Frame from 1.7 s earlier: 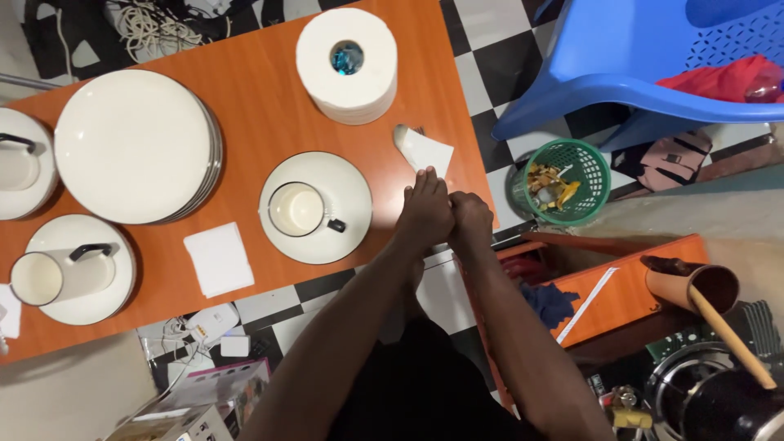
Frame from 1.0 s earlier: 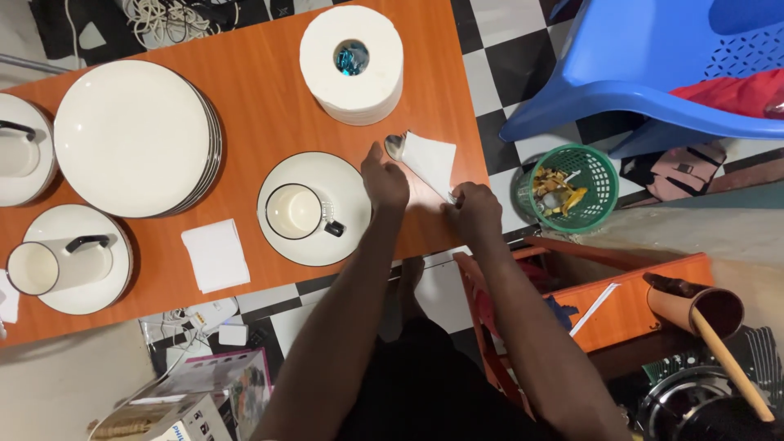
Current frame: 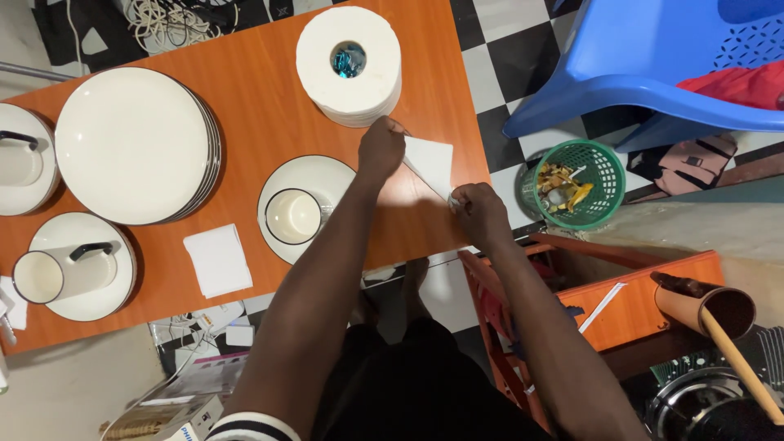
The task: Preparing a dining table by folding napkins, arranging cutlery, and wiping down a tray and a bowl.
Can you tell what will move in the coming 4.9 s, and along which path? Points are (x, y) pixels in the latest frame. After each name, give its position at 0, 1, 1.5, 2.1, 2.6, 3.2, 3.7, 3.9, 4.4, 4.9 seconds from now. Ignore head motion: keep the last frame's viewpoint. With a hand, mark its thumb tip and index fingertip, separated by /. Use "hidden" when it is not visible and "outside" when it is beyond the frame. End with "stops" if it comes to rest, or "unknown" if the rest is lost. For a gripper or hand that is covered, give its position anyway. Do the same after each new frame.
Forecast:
white paper napkin: (432, 163) (440, 160) (459, 150) (455, 149) (422, 161) (421, 154) (427, 166) (423, 167) (426, 167) (418, 155)
metal spoon and fork: (425, 173) (428, 164) (440, 156) (441, 155) (436, 148) (437, 149) (452, 163) (450, 164) (441, 157) (450, 133)
left hand: (395, 134)/(402, 131) (394, 144)/(391, 129) (432, 151)/(428, 142) (431, 156)/(422, 149) (410, 165)/(398, 156) (434, 163)/(431, 158) (416, 165)/(415, 158) (400, 173)/(386, 160) (410, 168)/(403, 164) (406, 145)/(432, 139)
right hand: (456, 205)/(458, 198) (451, 200)/(458, 201) (456, 194)/(458, 192) (466, 156)/(480, 147) (446, 175)/(448, 174) (438, 168)/(454, 164) (451, 181)/(461, 185) (451, 183)/(462, 189) (442, 173)/(448, 182) (447, 154)/(449, 163)

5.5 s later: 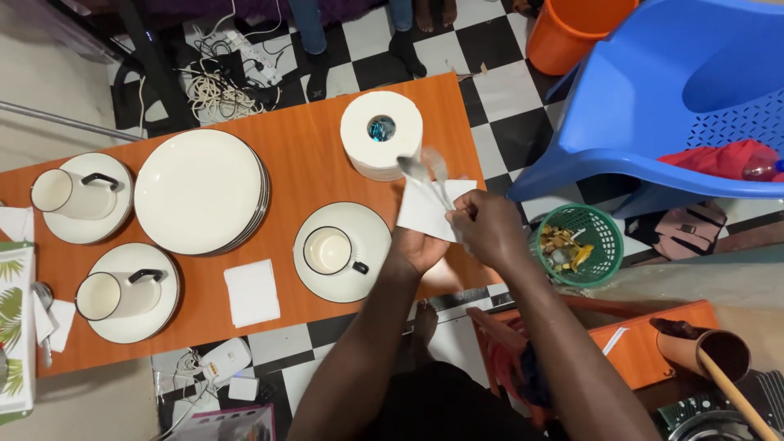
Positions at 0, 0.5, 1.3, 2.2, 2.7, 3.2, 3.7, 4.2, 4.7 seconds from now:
white paper napkin: (431, 207) (434, 209) (449, 216) (476, 199) stops
metal spoon and fork: (442, 198) (422, 216) (432, 219) (457, 202) (454, 200) (459, 191) stops
white saucer with dark rim: (343, 251) (343, 251) (343, 251) (343, 251) (343, 251) (343, 251) (351, 245) (399, 237) (411, 239)
white mug with black handle: (328, 250) (328, 250) (328, 250) (328, 250) (328, 250) (328, 250) (336, 244) (388, 233) (396, 235)
left hand: (420, 183)/(452, 178) (411, 189)/(428, 188) (432, 194)/(437, 196) (454, 189)/(461, 196) (459, 194)/(450, 194) (394, 179)/(390, 176) (291, 231)/(308, 241) (342, 216)/(355, 230) (241, 242)/(254, 242)
right hand: (447, 215)/(455, 216) (457, 211)/(460, 200) (459, 208)/(450, 213) (464, 206)/(466, 203) (465, 205)/(470, 209) (454, 213)/(458, 211) (397, 253)/(391, 241) (448, 248)/(443, 238) (342, 208)/(351, 193)

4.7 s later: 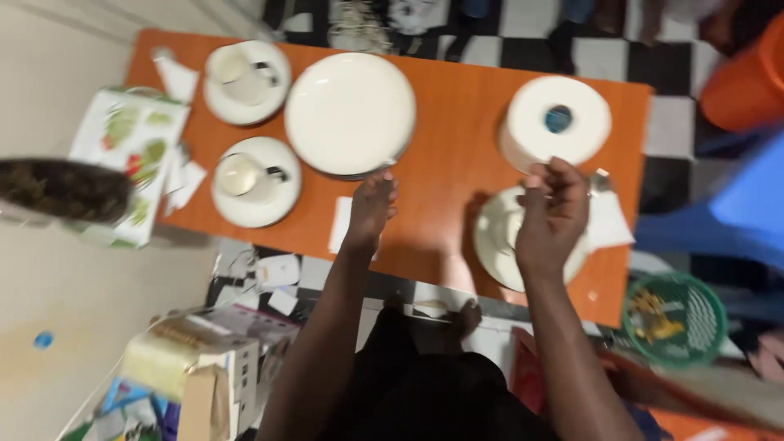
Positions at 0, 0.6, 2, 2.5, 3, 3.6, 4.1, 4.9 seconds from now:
white paper napkin: (343, 225) (330, 219) (395, 205) (395, 205) (395, 205) (395, 205) (395, 205) hidden
stack of white dinner plates: (350, 113) (350, 113) (332, 93) (336, 104) (397, 86) (421, 79) (383, 28) (383, 28)
leaf-patterned tray with green handles: (126, 163) (126, 163) (126, 163) (126, 163) (126, 163) (126, 163) (126, 163) (130, 141)
left hand: (389, 174)/(395, 178) (318, 200)/(309, 200) (270, 77)/(245, 67) (274, 56)/(266, 61) (343, 23)/(337, 26) (371, 17)/(363, 19) outside outside/(27, 232)
right hand: (536, 175)/(550, 162) (333, 204)/(348, 204) (371, 105)/(393, 103) (357, 74)/(364, 82) (421, 70)/(429, 73) (447, 65)/(448, 77) (278, 3)/outside (35, 79)/(42, 67)

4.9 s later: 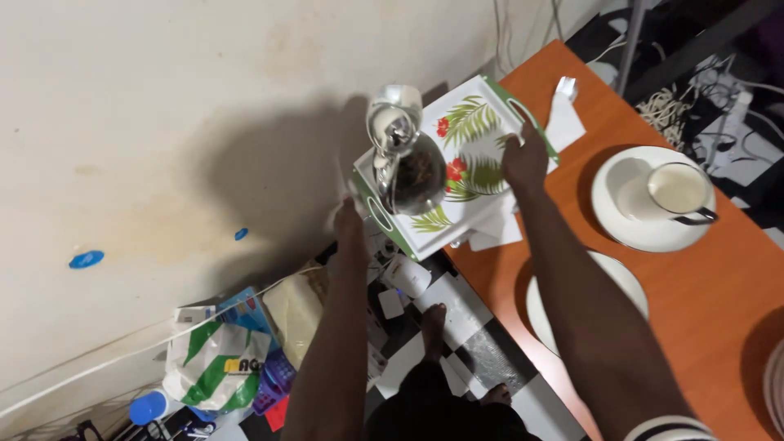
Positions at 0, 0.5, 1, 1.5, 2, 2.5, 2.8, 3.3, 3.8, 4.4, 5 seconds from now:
leaf-patterned tray with green handles: (453, 168) (451, 168) (443, 160) (440, 177) (519, 224) (661, 387) outside (677, 433) (680, 417) (648, 377) (654, 375)
black and gold thermos flask: (405, 159) (410, 172) (401, 161) (367, 158) (451, 170) (638, 314) (683, 387) (679, 384) (682, 373) (653, 333) (664, 328)
white saucer with dark rim: (586, 304) (586, 304) (586, 304) (586, 304) (586, 304) (586, 304) (586, 304) (586, 304) (586, 304) (566, 233) (561, 228)
white mug with black handle: (568, 290) (568, 290) (568, 290) (568, 290) (568, 290) (568, 290) (568, 290) (568, 290) (568, 290) (567, 223) (559, 217)
left hand: (345, 199)/(355, 203) (360, 178)/(367, 180) (351, 163)/(360, 171) (355, 140)/(368, 145) (417, 165)/(433, 168) (571, 260)/(586, 271) (621, 311)/(640, 329) (638, 322)/(642, 329) (641, 317)/(644, 325) (605, 294)/(608, 286) (605, 269)/(613, 275)
right hand: (515, 135)/(522, 126) (519, 112)/(527, 102) (514, 101)/(520, 87) (534, 135)/(543, 128) (657, 226)/(668, 220) outside outside outside outside outside outside

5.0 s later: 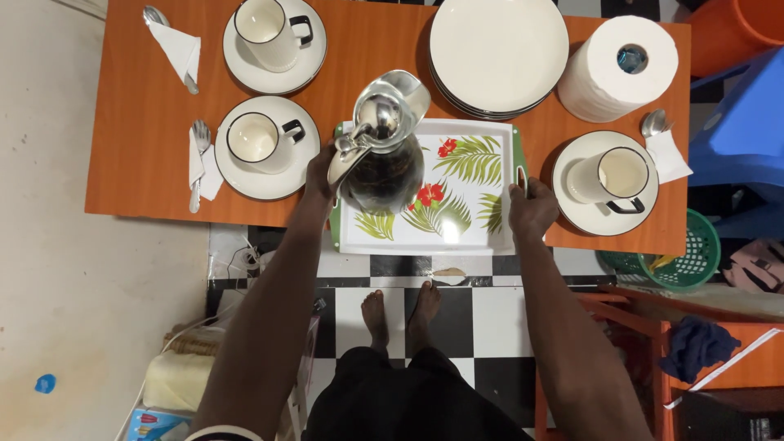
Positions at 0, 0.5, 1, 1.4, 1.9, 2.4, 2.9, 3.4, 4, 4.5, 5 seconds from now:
white paper napkin: hidden (539, 211) (531, 212) (547, 217) (606, 221) (438, 159) (412, 173) (464, 160) (395, 176) (432, 176) (455, 176)
black and gold thermos flask: (381, 156) (381, 162) (381, 162) (381, 162) (381, 162) (370, 170) (398, 158) (422, 176) (375, 207) (374, 220) (291, 85)
left hand: (334, 144)/(348, 142) (327, 192)/(335, 191) (479, 264)/(482, 245) (474, 255)/(483, 249) (464, 253)/(459, 235) (360, 189)/(334, 169) (342, 157)/(346, 154) (353, 158)/(370, 147) (278, 221)/(303, 210) (239, 205)/(273, 162) (104, 127)/(160, 157)
right hand: (513, 187)/(520, 191) (560, 212)/(558, 212) (524, 223)/(531, 234) (544, 234)/(548, 240) (644, 226)/(640, 200) (471, 151)/(459, 133) (377, 216)/(416, 162) (431, 196)/(478, 111) (378, 227)/(389, 129) (406, 143)/(351, 119) (519, 162)/(477, 137)

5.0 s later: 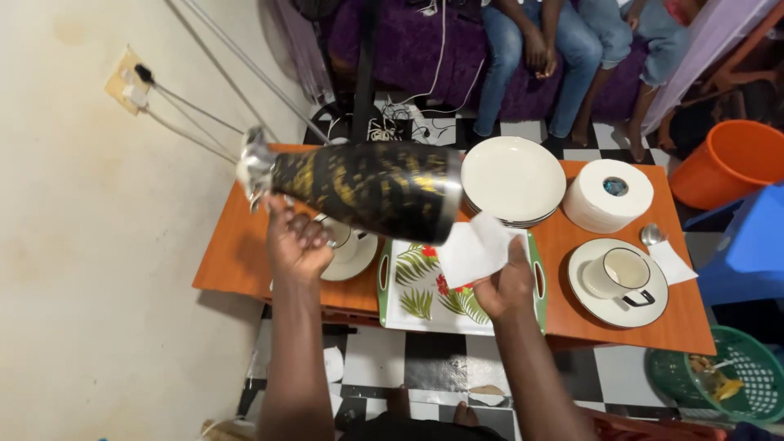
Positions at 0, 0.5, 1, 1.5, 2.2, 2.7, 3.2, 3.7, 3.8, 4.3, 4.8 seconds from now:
white paper napkin: (475, 249) (484, 233) (495, 215) (482, 258) (406, 208) (440, 215) (465, 238) (479, 250) (475, 251) (474, 261) (473, 272)
black and gold thermos flask: (368, 187) (382, 206) (398, 218) (391, 226) (413, 225) (405, 227) (412, 234) (427, 248) (426, 255) (419, 244) (400, 221)
left hand: (266, 199)/(288, 220) (275, 207)/(300, 230) (299, 205)/(314, 230) (333, 197)/(338, 218) (338, 206)/(352, 195) (337, 209)/(362, 243) (336, 194)/(351, 232) (353, 181)/(369, 214) (354, 173)/(365, 213) (321, 163)/(334, 208) (290, 175)/(317, 216)
right hand: (520, 236)/(490, 221) (493, 207)/(471, 195) (511, 220)/(495, 196) (514, 244)/(501, 235) (418, 227)/(413, 213) (442, 215)/(442, 195) (474, 240)/(459, 234) (473, 250)/(464, 235) (467, 252)/(462, 235) (463, 244)/(445, 239) (472, 252)/(449, 239)

